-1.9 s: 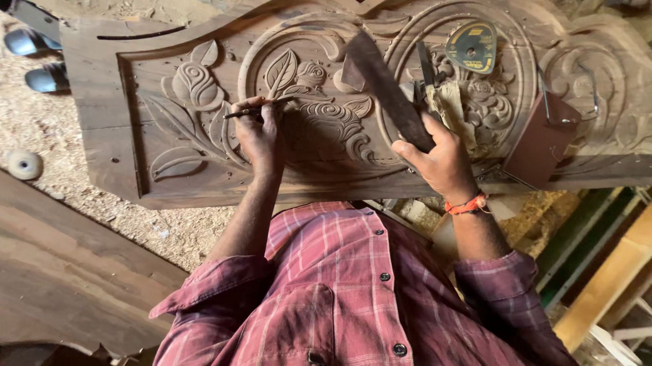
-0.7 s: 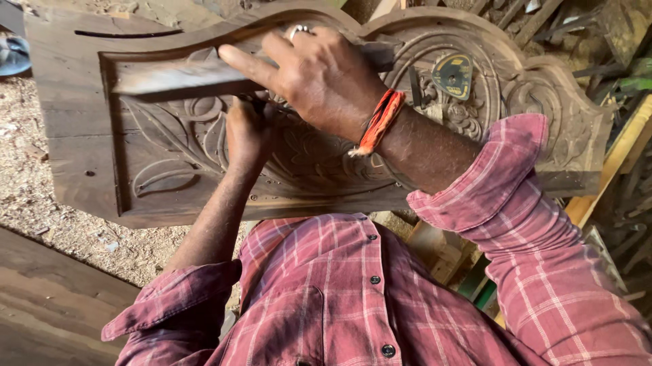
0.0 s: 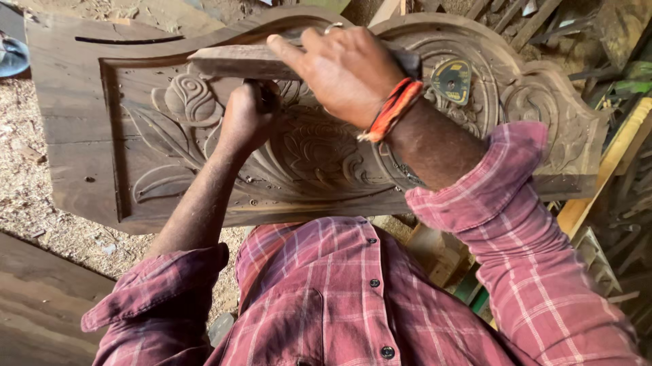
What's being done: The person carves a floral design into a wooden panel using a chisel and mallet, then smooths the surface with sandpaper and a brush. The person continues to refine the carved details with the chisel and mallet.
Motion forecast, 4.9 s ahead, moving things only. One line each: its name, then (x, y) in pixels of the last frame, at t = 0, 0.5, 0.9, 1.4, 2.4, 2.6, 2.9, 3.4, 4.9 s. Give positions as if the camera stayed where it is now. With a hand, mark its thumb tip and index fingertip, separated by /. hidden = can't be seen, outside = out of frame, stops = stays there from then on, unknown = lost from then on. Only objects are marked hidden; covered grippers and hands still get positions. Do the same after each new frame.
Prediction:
thin metal chisel: (267, 94) (264, 74) (277, 69) (273, 114) (269, 118) (268, 119) (267, 120) hidden (278, 92)
flat dark wooden mallet: (295, 63) (300, 36) (323, 44) (353, 62) (276, 84) (303, 89) (278, 92) (304, 95) (331, 64)
left hand: (277, 99)/(272, 93) (276, 91)/(276, 68) (288, 84)/(283, 69) (274, 113)/(263, 107) (278, 112)/(259, 98) (288, 119)/(275, 107) (276, 114)/(261, 102) (285, 116)/(263, 103) (282, 94)/(274, 82)
right hand: (309, 61)/(268, 20) (327, 69)/(300, 7) (347, 74)/(326, 11) (381, 120)/(387, 63) (299, 91)/(264, 61) (298, 90)/(264, 59) (302, 102)/(264, 59) (303, 94)/(262, 70) (347, 69)/(311, 18)

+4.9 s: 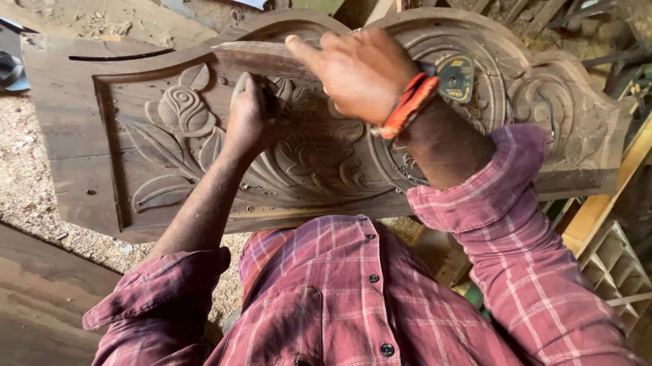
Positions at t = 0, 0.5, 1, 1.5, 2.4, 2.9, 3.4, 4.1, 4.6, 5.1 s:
thin metal chisel: (269, 94) (276, 82) (232, 67) (268, 106) (269, 101) (270, 99) (273, 93) (238, 136) (213, 167) (216, 171)
flat dark wooden mallet: (311, 63) (318, 54) (384, 50) (345, 73) (293, 86) (280, 70) (305, 57) (358, 47) (451, 119) (459, 118)
left hand: (274, 96)/(264, 84) (281, 91)/(273, 78) (254, 69)/(244, 62) (279, 107)/(265, 99) (283, 106)/(267, 98) (285, 108)/(260, 95) (284, 99)/(271, 83) (309, 103)/(306, 92) (232, 167)/(212, 143) (317, 161)/(293, 126)
right hand: (327, 67)/(284, 18) (343, 77)/(313, 16) (389, 104)/(392, 56) (384, 141)/(395, 86) (304, 86)/(265, 68) (313, 80)/(270, 54) (336, 77)/(299, 34) (395, 96)/(401, 39) (452, 152)/(466, 150) (458, 144)/(477, 128)

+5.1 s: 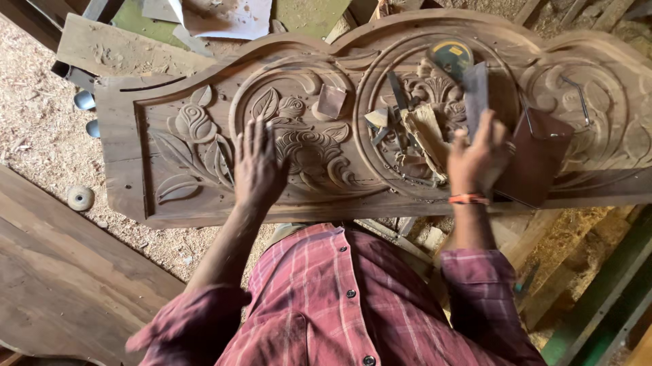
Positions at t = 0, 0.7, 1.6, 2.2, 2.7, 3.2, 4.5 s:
flat dark wooden mallet: (477, 112) (469, 129) stops
folded tan sandpaper piece: (377, 118) (382, 118) (287, 115) (283, 115) (287, 115) (292, 116) (294, 126)
left hand: (292, 149)/(266, 118) (276, 206)/(279, 195) (212, 164)/(208, 150) stops
right hand: (454, 134)/(472, 114) (385, 115)/(375, 109) (276, 119)/(278, 110) (282, 119)/(284, 105) (282, 118)/(282, 103) (279, 120)/(279, 106) (292, 125)/(293, 122)

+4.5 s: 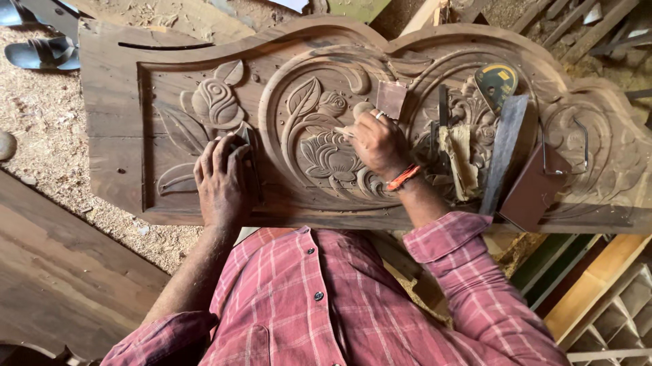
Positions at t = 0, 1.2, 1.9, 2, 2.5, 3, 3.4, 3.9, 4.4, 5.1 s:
folded tan sandpaper piece: (345, 131) (341, 135) (363, 110) (343, 115) (337, 110) (330, 106) (325, 103) (329, 114) (332, 124) (415, 196)
left hand: (247, 163)/(244, 145) (250, 162)/(247, 143) (249, 159)/(244, 141) (249, 159)/(244, 140) (250, 160)/(245, 140) (250, 159)/(245, 140) (249, 160)/(245, 141) (251, 160)/(247, 142) (245, 164)/(244, 148) (222, 282)/(219, 279)
right hand: (347, 132)/(351, 130) (346, 134)/(343, 135) (364, 113)/(366, 112) (343, 115)/(345, 114) (316, 111)/(324, 113) (317, 108)/(323, 108) (336, 102)/(339, 105) (341, 122)/(338, 122) (332, 129)/(329, 128) (415, 199)/(411, 191)

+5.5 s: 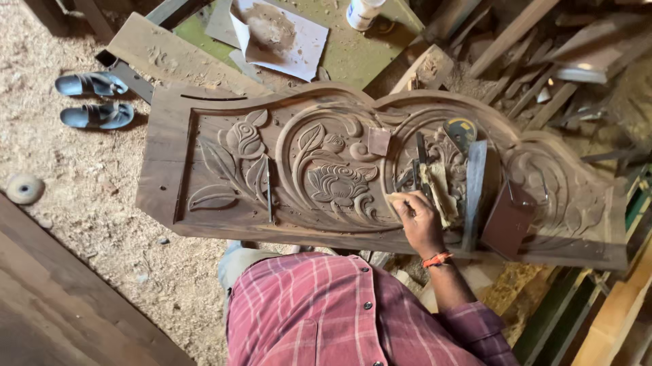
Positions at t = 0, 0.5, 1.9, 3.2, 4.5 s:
folded tan sandpaper piece: (395, 198) (386, 186) (319, 165) (347, 181) (408, 182)
left hand: (226, 293)/(223, 293) (224, 301)/(218, 305) (267, 207)/(269, 197) (269, 201)/(270, 185) (281, 198)/(277, 189)
right hand: (398, 200)/(395, 193) (387, 191)/(386, 183) (316, 168)/(319, 164) (344, 184)/(344, 181) (399, 146)/(415, 137)

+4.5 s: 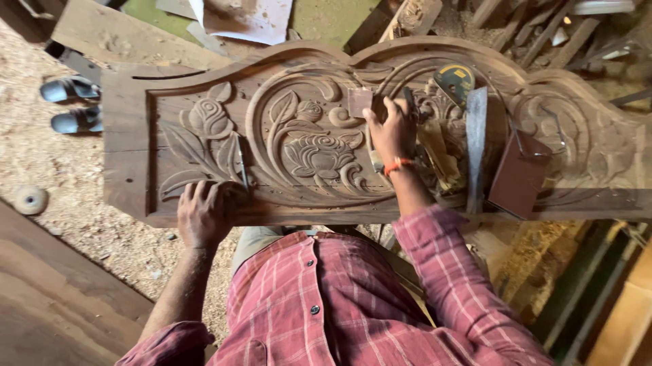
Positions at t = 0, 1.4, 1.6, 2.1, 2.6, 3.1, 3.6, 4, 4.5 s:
folded tan sandpaper piece: (374, 157) (374, 157) (372, 163) (317, 188) (304, 180) (298, 171) (301, 173) (300, 166) (289, 161)
reddish square sandpaper piece: (360, 103) (416, 117) stops
right hand: (365, 117)/(383, 104) (389, 145)/(411, 129) (370, 169)/(382, 156) (317, 199)/(318, 193) (310, 186)/(310, 181) (298, 176)/(302, 172) (296, 173)/(302, 173) (296, 169)/(301, 168) (289, 168)/(296, 166)

